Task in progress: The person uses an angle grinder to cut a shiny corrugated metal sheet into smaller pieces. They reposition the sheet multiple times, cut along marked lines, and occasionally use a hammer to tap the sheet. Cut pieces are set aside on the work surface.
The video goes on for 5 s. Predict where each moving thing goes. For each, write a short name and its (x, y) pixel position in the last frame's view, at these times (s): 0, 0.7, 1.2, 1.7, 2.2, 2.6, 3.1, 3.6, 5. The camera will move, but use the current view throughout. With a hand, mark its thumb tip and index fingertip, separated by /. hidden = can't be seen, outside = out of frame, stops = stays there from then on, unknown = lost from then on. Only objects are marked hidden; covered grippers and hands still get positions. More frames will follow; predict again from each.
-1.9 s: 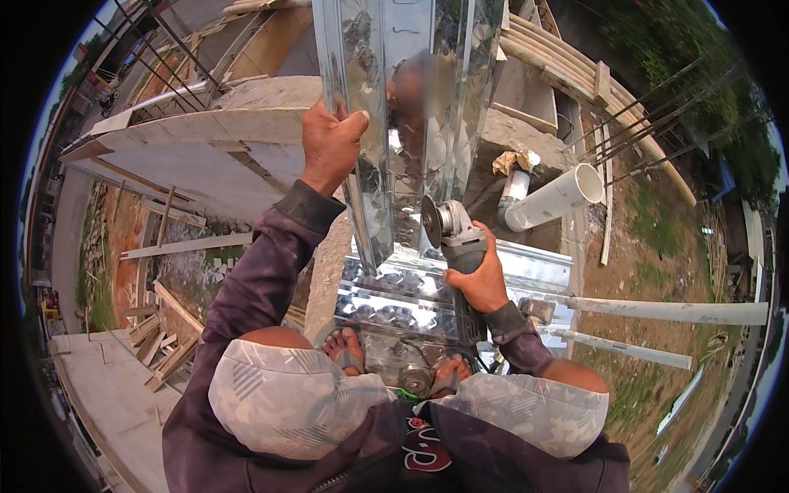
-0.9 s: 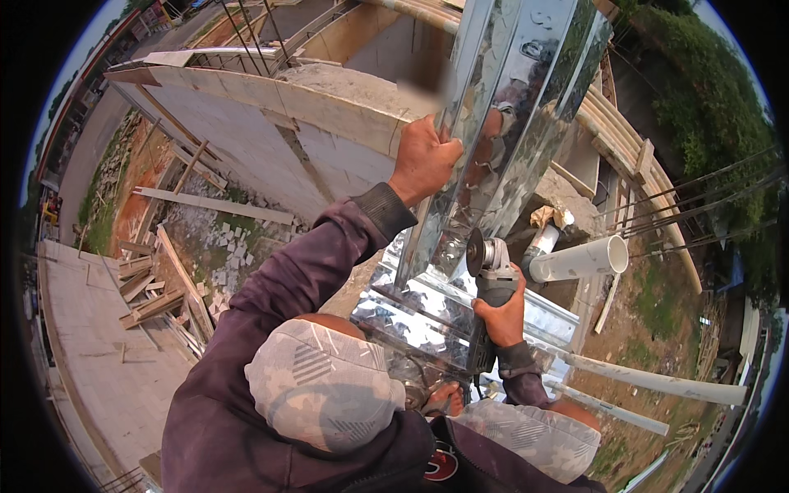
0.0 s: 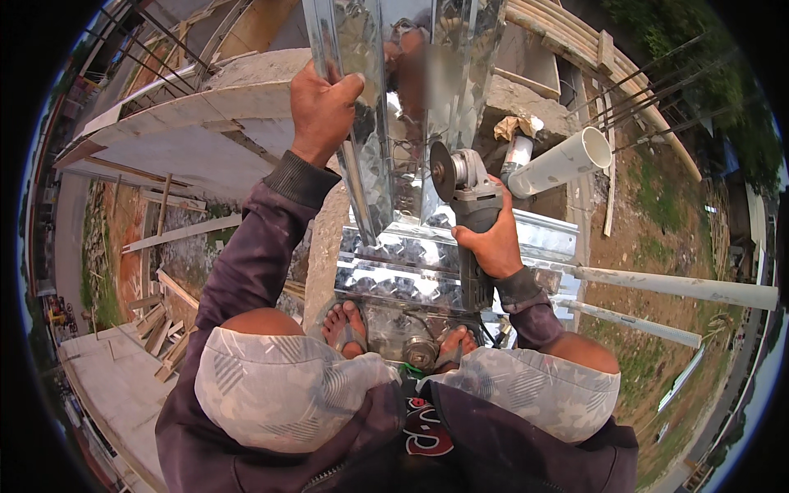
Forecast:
left hand: (355, 79)/(357, 73) (359, 78)/(362, 72) (362, 77)/(357, 81) (354, 80)/(356, 71) (356, 81)/(363, 68) (361, 79)/(366, 69) (364, 78)/(362, 80) (365, 79)/(367, 72) (373, 79)/(377, 61)

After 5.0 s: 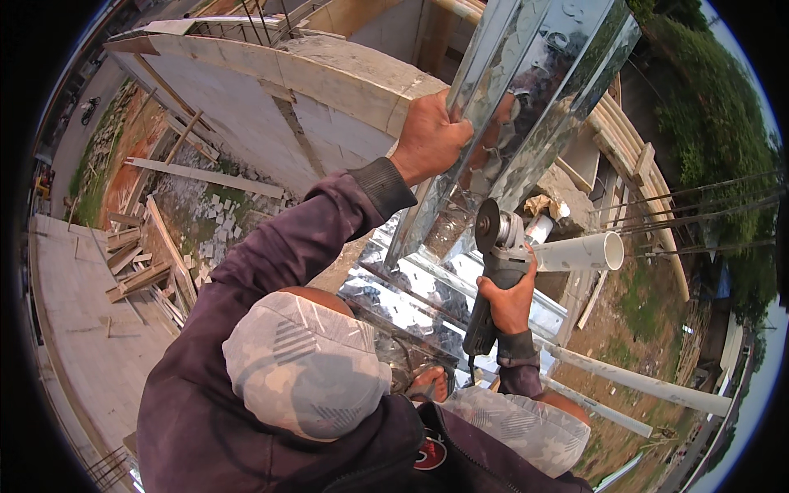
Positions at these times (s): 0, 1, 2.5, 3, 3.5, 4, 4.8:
grey angle grinder: (503, 271) (504, 272) (510, 280) (517, 282) (496, 274) (494, 271) (488, 267)
shiny corrugated metal sheet: (512, 121) (513, 125) (511, 119) (504, 120) (519, 126) (531, 128) (516, 116)
left hand: (470, 125)/(478, 111) (469, 125)/(474, 114) (461, 119)/(462, 115) (455, 116)/(456, 108) (467, 128)/(472, 124) (475, 134)/(468, 135) (464, 134)/(451, 136)
right hand: (482, 279)/(521, 242) (484, 279)/(521, 242) (492, 287)/(524, 258) (498, 288)/(532, 263) (475, 284)/(524, 245) (472, 281)/(521, 245) (469, 279)/(519, 243)

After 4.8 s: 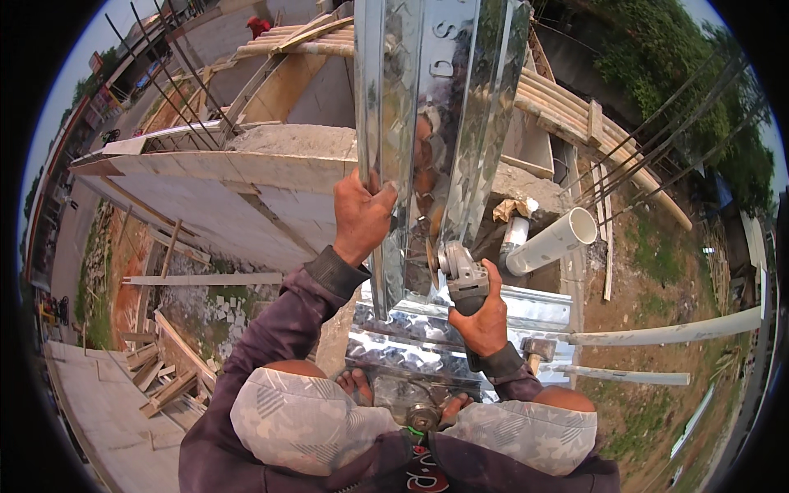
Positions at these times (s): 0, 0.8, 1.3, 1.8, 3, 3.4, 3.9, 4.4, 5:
grey angle grinder: (466, 291) (462, 291) (460, 290) (460, 288) (459, 288) (486, 291) (462, 300) (460, 297) (455, 297)
left hand: (392, 185)/(381, 191) (386, 186)/(382, 187) (385, 185)/(373, 196) (387, 185)/(374, 196) (385, 189)/(379, 193) (382, 180)/(378, 178) (376, 178)/(376, 171) (376, 178)/(374, 171) (376, 178)/(371, 175)
right hand: (453, 308)/(487, 258) (449, 308)/(484, 260) (447, 307)/(485, 259) (449, 305)/(485, 258) (448, 306)/(483, 258) (468, 306)/(500, 265) (452, 311)/(459, 284) (449, 308)/(455, 282) (446, 308)/(452, 282)

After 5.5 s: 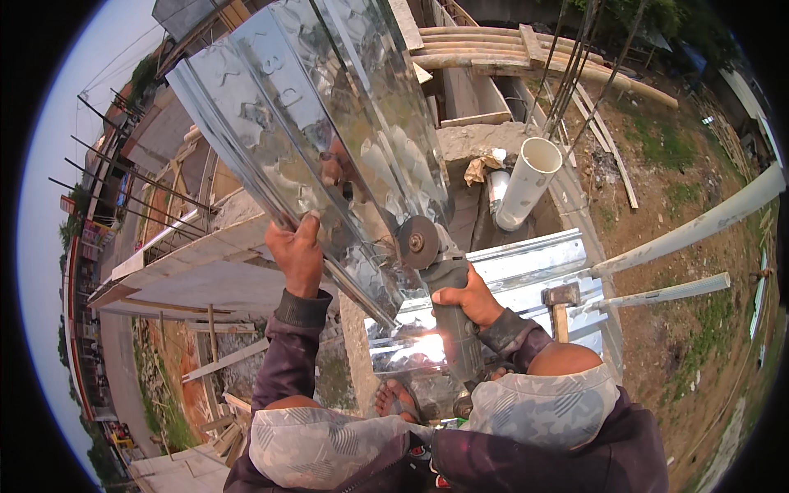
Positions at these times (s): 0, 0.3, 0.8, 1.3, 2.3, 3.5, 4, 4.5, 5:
grey angle grinder: (445, 281) (446, 280) (448, 278) (447, 280) (459, 283) (546, 260) (537, 274) stops
shiny corrugated metal sheet: (335, 154) (336, 152) (336, 150) (337, 151) (332, 154) (318, 189) (357, 228) (378, 223) (371, 223)
left hand: (311, 211)/(308, 211) (312, 212)/(309, 215) (314, 212)/(312, 211) (315, 212)/(311, 215) (310, 211)/(306, 203) (275, 228)/(266, 221) (330, 265)/(330, 266) (387, 259)/(389, 259) (333, 235)/(335, 234)
right hand: (435, 295)/(438, 265) (435, 295)/(439, 265) (436, 295)/(441, 264) (435, 296)/(441, 267) (452, 295)/(455, 273) (537, 272)/(538, 250) (531, 283)/(533, 260) (531, 282)/(532, 265) (537, 282)/(536, 270)

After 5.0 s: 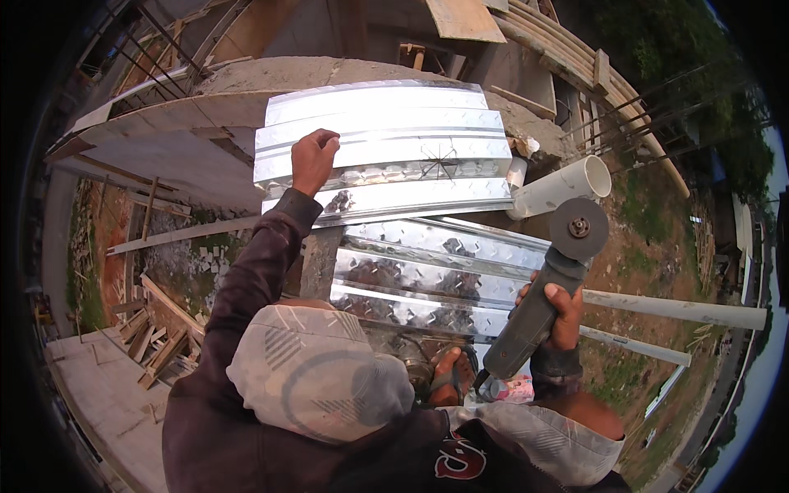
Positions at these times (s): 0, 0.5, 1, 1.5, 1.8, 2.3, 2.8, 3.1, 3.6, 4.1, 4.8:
grey angle grinder: (555, 279) (557, 306) (560, 333) (552, 325) (537, 299) (518, 277) (504, 258) (524, 266) (505, 260) (504, 250) (499, 254)
shiny corrugated metal sheet: (385, 148) (385, 151) (395, 155) (380, 157) (383, 145) (373, 167) (390, 177) (390, 167) (387, 166) (382, 166) (381, 166)
left hand: (338, 144)/(338, 143) (342, 111)/(332, 96) (341, 115)/(326, 88) (333, 93)/(323, 82) (332, 76)/(316, 60) (314, 77)/(274, 70) (327, 103)/(279, 98) (341, 87)/(291, 80) (339, 87)/(294, 72) (350, 82)/(307, 67) (340, 85)/(318, 69)
right hand: (551, 287)/(545, 273) (555, 314)/(560, 297) (556, 339)/(562, 328) (547, 327)/(557, 312) (527, 305)/(540, 284) (506, 287)/(520, 259) (492, 276)/(515, 233) (510, 282)/(532, 239) (490, 275)/(512, 230) (490, 267)/(513, 220) (485, 269)/(508, 223)

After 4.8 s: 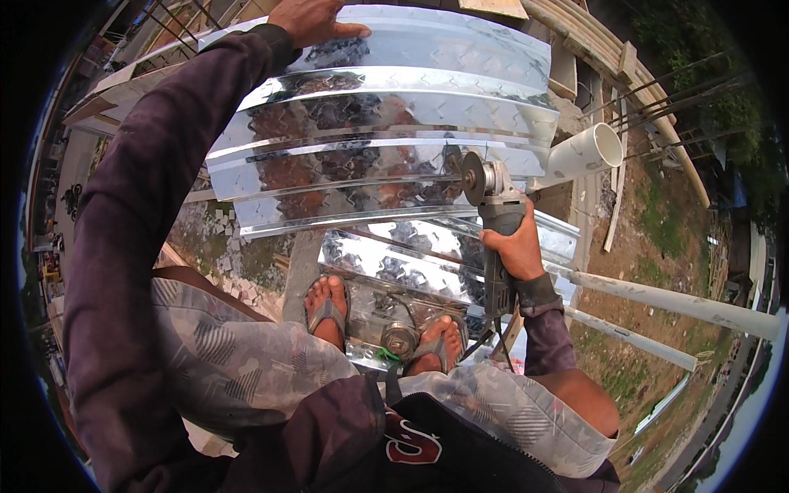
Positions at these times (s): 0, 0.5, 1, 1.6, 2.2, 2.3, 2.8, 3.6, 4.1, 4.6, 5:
grey angle grinder: (501, 219) (499, 218) (499, 218) (498, 218) (498, 217) (498, 217) (496, 216) (493, 234) (482, 232) stops
left hand: (349, 38)/(330, 24) (366, 34)/(324, 20) (363, 35)/(324, 23) (364, 34)/(326, 20) (365, 35)/(327, 20) (366, 35)/(327, 20) (367, 34)/(328, 19) (359, 34)/(315, 21) stops
right hand: (484, 233)/(513, 190) (484, 232)/(513, 189) (483, 232)/(514, 190) (481, 232)/(511, 191) (481, 232)/(510, 191) (481, 232)/(511, 192) (481, 231)/(508, 191) (477, 239)/(500, 220) (465, 235)/(491, 216) stops

